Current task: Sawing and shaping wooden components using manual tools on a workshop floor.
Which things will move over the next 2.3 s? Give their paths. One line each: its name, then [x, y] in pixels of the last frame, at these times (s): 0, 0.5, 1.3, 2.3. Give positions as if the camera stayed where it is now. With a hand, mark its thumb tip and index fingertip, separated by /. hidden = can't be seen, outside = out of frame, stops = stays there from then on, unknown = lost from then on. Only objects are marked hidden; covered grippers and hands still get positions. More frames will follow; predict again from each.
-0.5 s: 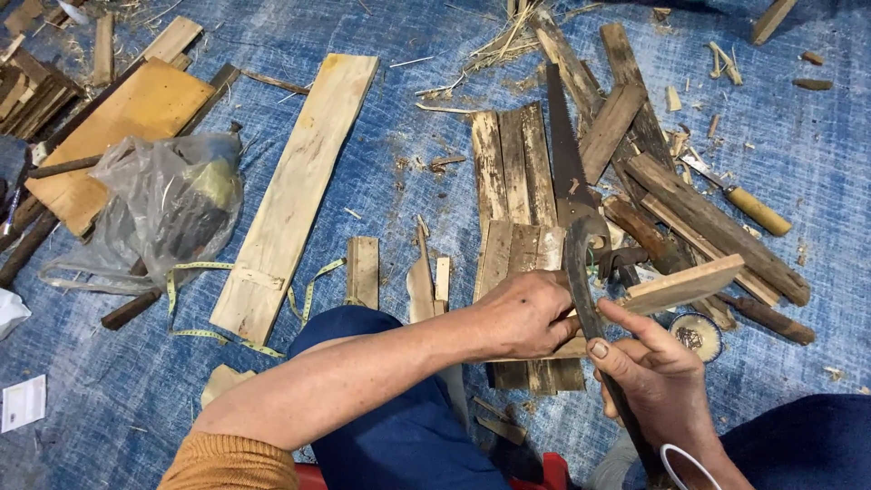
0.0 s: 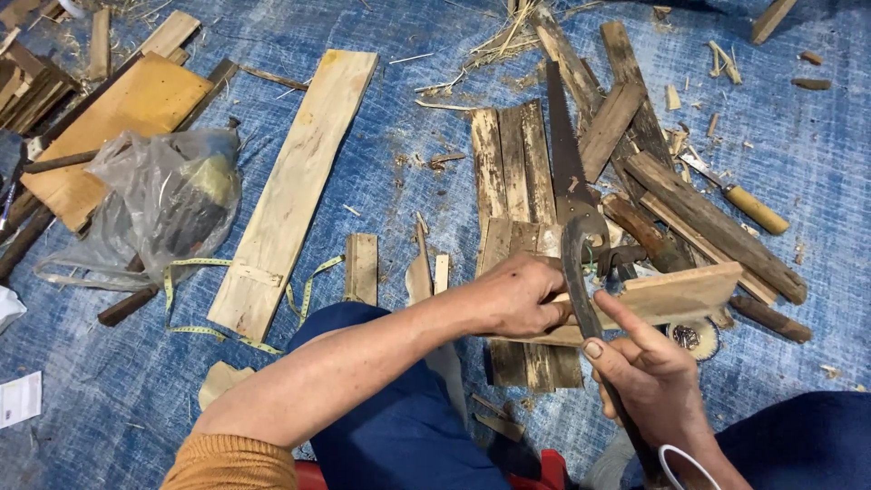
curved dark billhook knife: [588, 320] [605, 313] [596, 322] [593, 322]
short light wooden plank: [634, 302] [644, 298] [641, 277] [638, 293]
left hand: [560, 314]/[542, 319] [576, 324]/[567, 331] [570, 296]/[555, 295] [565, 324]/[569, 317]
right hand: [592, 353]/[600, 296] [606, 345]/[611, 299] [611, 346]/[639, 299] [607, 341]/[615, 314]

